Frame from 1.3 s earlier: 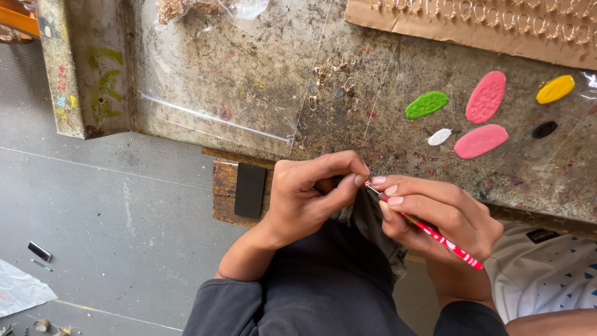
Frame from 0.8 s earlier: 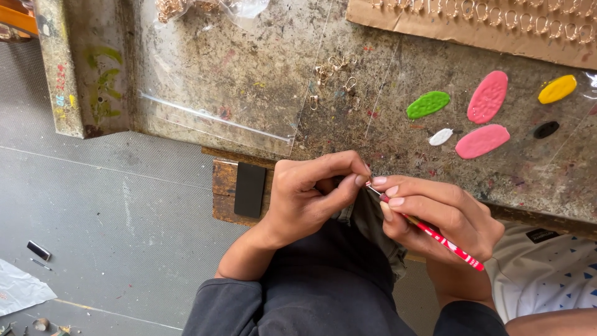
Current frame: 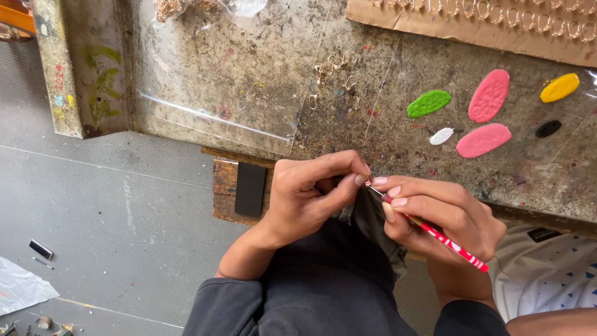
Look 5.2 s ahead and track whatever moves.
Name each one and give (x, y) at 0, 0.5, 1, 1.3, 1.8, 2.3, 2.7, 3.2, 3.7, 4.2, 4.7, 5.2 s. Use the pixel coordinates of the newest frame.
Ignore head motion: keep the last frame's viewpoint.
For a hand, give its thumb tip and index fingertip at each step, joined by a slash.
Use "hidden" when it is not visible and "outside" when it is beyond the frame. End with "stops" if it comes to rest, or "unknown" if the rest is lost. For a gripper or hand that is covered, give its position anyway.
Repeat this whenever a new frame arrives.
red and white patterned fine-tipped tool: (429, 230) (428, 228) (428, 229) (428, 228) (428, 228) (427, 230) (425, 229) (428, 229) (427, 228) (441, 245) outside outside
small gold earring with pink decoration: (368, 183) (366, 183) (366, 183) (366, 183) (366, 183) (367, 184) (367, 184) (367, 183) (366, 182) (368, 184) (375, 192) (368, 199)
left hand: (361, 175)/(363, 176) (360, 174)/(363, 176) (359, 176)/(363, 176) (359, 175)/(363, 178) (358, 175)/(362, 177) (360, 175)/(363, 178) (361, 175)/(363, 178) (360, 175)/(363, 176) (360, 175)/(363, 178) (361, 177)/(364, 181) (367, 184)/(366, 181) (368, 194)/(358, 193)
right hand: (389, 206)/(398, 207) (386, 205)/(397, 204) (387, 206)/(395, 204) (388, 207)/(396, 205) (386, 205)/(397, 204) (386, 209)/(396, 205) (385, 209)/(395, 202) (388, 206)/(396, 205) (386, 207)/(396, 203) (396, 220)/(412, 221) outside outside

